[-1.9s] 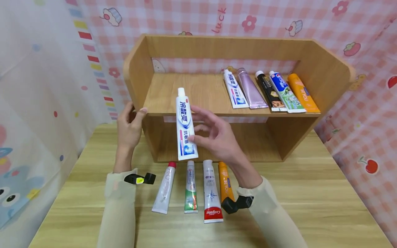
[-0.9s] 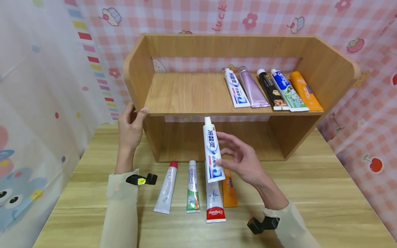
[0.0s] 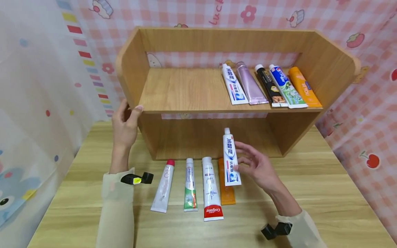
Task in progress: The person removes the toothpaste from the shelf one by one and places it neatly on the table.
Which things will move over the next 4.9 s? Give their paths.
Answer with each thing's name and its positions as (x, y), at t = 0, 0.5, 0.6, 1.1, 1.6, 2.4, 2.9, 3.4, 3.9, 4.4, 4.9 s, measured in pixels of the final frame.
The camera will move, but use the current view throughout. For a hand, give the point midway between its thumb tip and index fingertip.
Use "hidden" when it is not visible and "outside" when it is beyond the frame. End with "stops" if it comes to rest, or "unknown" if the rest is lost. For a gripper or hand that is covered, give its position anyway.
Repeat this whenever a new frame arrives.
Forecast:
white and blue toothpaste tube: (231, 158) (237, 165) (239, 166) (242, 178) (241, 184) stops
right hand: (232, 154) (238, 160) (239, 161) (242, 172) (239, 177) (240, 180) (242, 170) (241, 156) (243, 139) (234, 124) (222, 102)

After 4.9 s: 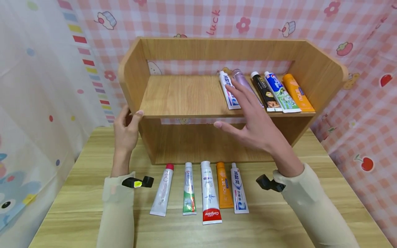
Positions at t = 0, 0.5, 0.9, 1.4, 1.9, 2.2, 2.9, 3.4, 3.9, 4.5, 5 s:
white and blue toothpaste tube: (228, 91) (228, 91) (224, 90) (223, 89) (225, 92) (227, 96) (232, 106) (238, 113) (246, 118) (243, 134) (245, 146)
right hand: (220, 106) (215, 96) (214, 96) (213, 98) (216, 111) (221, 113) (232, 116) (239, 124) (249, 128) (248, 145) (248, 153)

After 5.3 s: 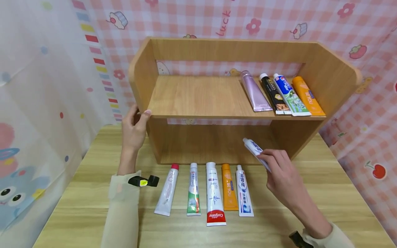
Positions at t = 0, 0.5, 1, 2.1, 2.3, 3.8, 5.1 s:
white and blue toothpaste tube: (258, 153) (263, 166) (261, 176) (257, 186) (258, 187) stops
right hand: (260, 160) (264, 171) (262, 181) (254, 197) (251, 198) (251, 152) (261, 108)

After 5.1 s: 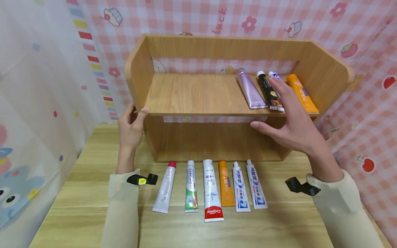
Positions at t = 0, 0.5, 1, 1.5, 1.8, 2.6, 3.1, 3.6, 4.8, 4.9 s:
metallic pink toothpaste tube: (250, 89) (250, 89) (249, 89) (243, 90) (240, 89) (237, 90) (235, 85) (238, 87) (244, 129) (244, 131)
right hand: (257, 105) (248, 86) (243, 77) (239, 78) (236, 82) (234, 86) (235, 81) (238, 82) (245, 123) (246, 126)

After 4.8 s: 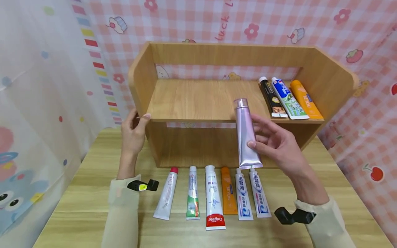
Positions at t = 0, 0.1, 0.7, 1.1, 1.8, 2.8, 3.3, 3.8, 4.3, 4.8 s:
metallic pink toothpaste tube: (246, 134) (247, 136) (251, 154) (255, 162) (262, 172) (271, 185) (273, 192) stops
right hand: (247, 129) (248, 132) (251, 147) (254, 156) (259, 164) (268, 178) (269, 183) (270, 185) (272, 185) (270, 167)

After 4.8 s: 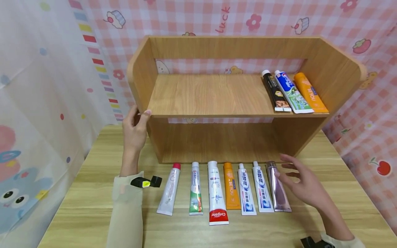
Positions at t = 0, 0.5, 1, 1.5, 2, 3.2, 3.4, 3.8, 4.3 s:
black toothpaste tube: (275, 91) (275, 91) (275, 91) (275, 91) (275, 91) (262, 89) (260, 91) stops
right hand: (273, 163) (275, 148) (287, 131) (294, 102) (282, 87) (260, 81) (256, 84) (250, 91) (252, 89)

